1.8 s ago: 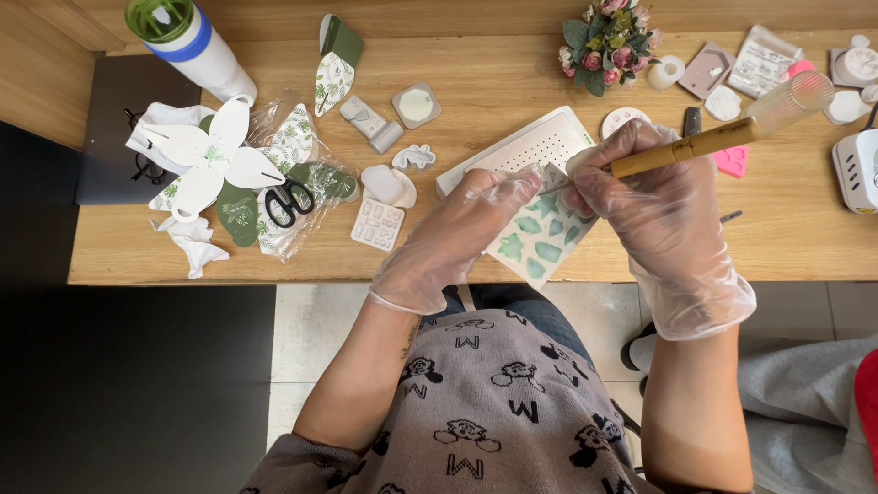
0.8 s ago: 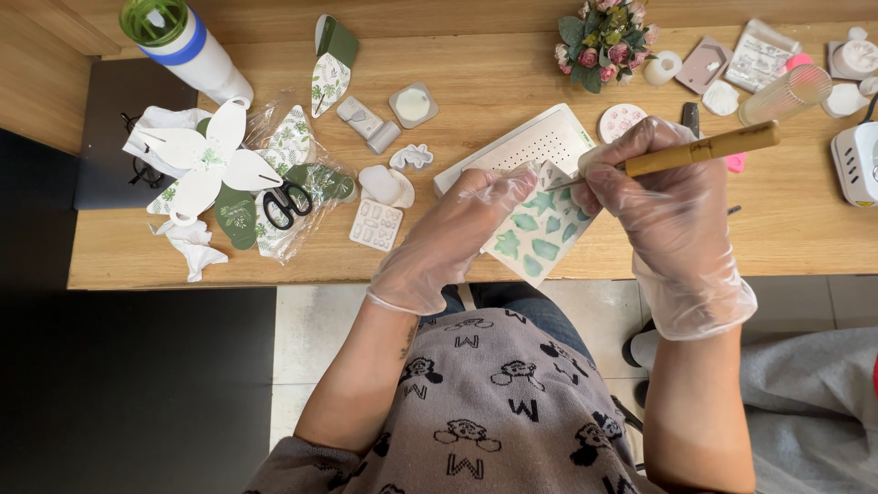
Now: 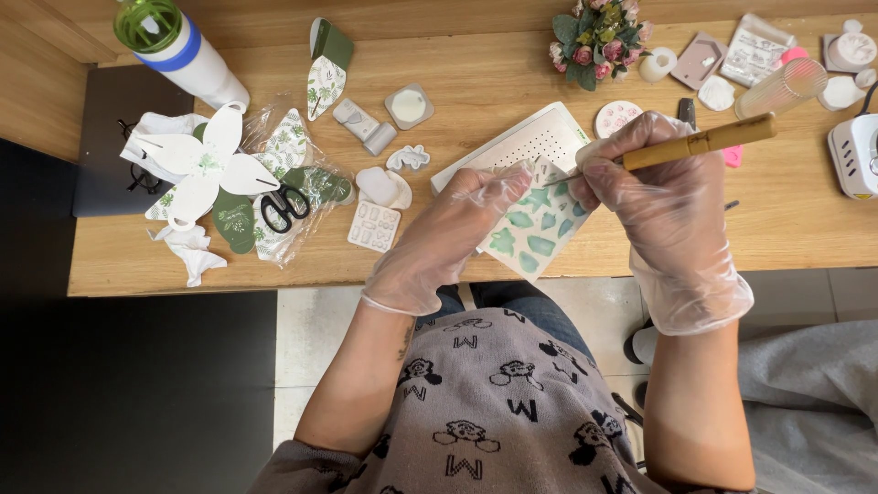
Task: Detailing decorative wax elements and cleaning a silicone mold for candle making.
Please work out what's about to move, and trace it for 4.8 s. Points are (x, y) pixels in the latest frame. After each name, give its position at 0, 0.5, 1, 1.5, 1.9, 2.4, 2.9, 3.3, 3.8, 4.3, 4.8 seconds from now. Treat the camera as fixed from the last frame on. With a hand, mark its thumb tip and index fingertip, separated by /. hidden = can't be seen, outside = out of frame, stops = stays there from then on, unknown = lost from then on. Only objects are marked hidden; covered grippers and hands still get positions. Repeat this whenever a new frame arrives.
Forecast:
white silicone mold with green wax shapes: (534, 220) (527, 215) (531, 212) (529, 192) (543, 189) (542, 186) (541, 188) (539, 191) (531, 198) stops
wooden-handled needle tool: (664, 154) (675, 154) (663, 158) (736, 149) (679, 179) (647, 189) (651, 187) (657, 188) (663, 169) (668, 167) (651, 164)
left hand: (521, 177)/(515, 194) (510, 173)/(507, 185) (514, 174)/(507, 186) (499, 156)/(525, 153) (505, 156)/(524, 162) (506, 155)/(523, 168) (505, 156)/(522, 168) (505, 159)/(518, 177) (505, 159)/(503, 168) (505, 160)/(505, 172) (517, 161)/(522, 192)
right hand: (589, 170)/(606, 165) (598, 166)/(621, 166) (587, 172)/(604, 170) (651, 136)/(685, 144) (614, 162)/(654, 171) (584, 172)/(613, 177) (590, 167)/(618, 174) (595, 165)/(625, 170) (601, 157)/(628, 166) (598, 154)/(631, 163) (588, 168)/(616, 166)

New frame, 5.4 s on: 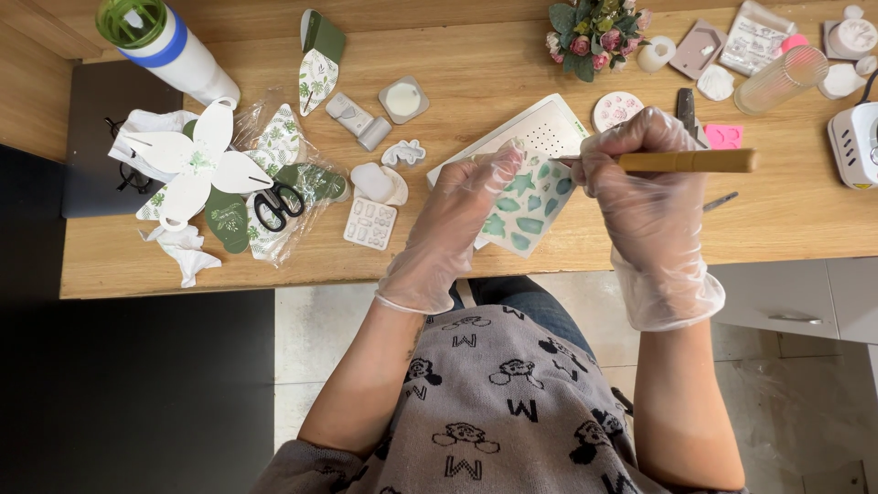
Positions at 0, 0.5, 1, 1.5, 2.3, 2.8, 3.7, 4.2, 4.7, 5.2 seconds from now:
white silicone mold with green wax shapes: (524, 200) (523, 200) (524, 194) (525, 187) (594, 215) (644, 236) (652, 238) (649, 225) (649, 224) (668, 227)
wooden-handled needle tool: (652, 162) (644, 171) (678, 168) (636, 184) (732, 232) (779, 279) (807, 283) (793, 288) (785, 284) (834, 297)
left hand: (513, 160)/(529, 176) (516, 154)/(519, 191) (507, 150)/(519, 174) (511, 153)/(520, 145) (594, 183)/(603, 174) (652, 201)/(663, 193) (667, 205)/(673, 199) (653, 192)/(659, 180) (656, 192)/(660, 183) (636, 187)/(649, 183)
right hand: (589, 168)/(617, 161) (575, 175)/(602, 174) (604, 152)/(635, 160) (573, 173)/(599, 174) (681, 198)/(714, 215) (724, 242)/(756, 251) (737, 237)/(779, 251) (736, 244)/(769, 260) (728, 243)/(767, 256) (829, 250)/(818, 231)

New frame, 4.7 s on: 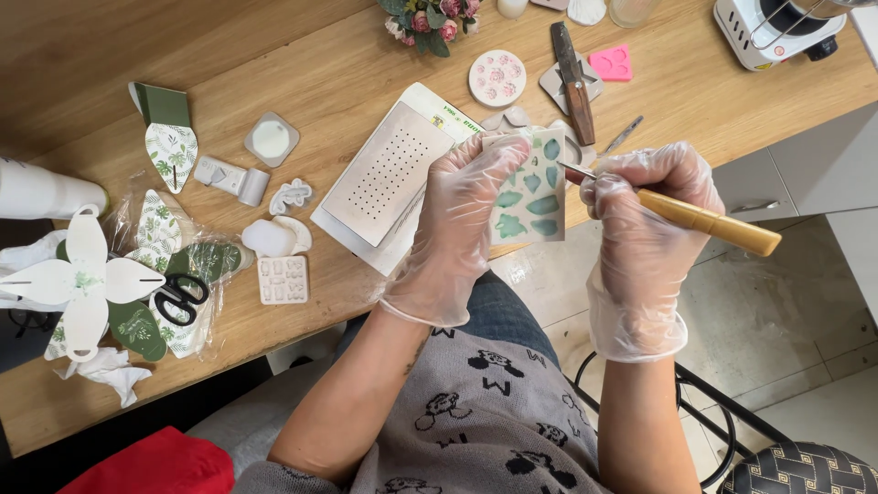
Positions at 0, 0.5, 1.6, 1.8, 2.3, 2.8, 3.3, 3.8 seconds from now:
white silicone mold with green wax shapes: (525, 185) (543, 183) (543, 186) (548, 187) (548, 185) (548, 195) (536, 176) (520, 169)
wooden-handled needle tool: (667, 207) (698, 215) (741, 236) (735, 231) (711, 219) (664, 213) (705, 216) (652, 222)
left hand: (518, 152)/(522, 140) (493, 155)/(514, 142) (489, 163)/(506, 147) (489, 165)/(501, 146) (493, 166)/(505, 152) (507, 171)/(532, 145) (489, 158)/(516, 134) (459, 160)/(477, 143)
right hand: (605, 180)/(640, 184) (676, 170)/(669, 148) (754, 200)/(700, 167) (695, 189)/(707, 194) (666, 169)/(651, 162) (591, 190)/(600, 180) (688, 156)/(623, 155) (615, 185)/(581, 191)

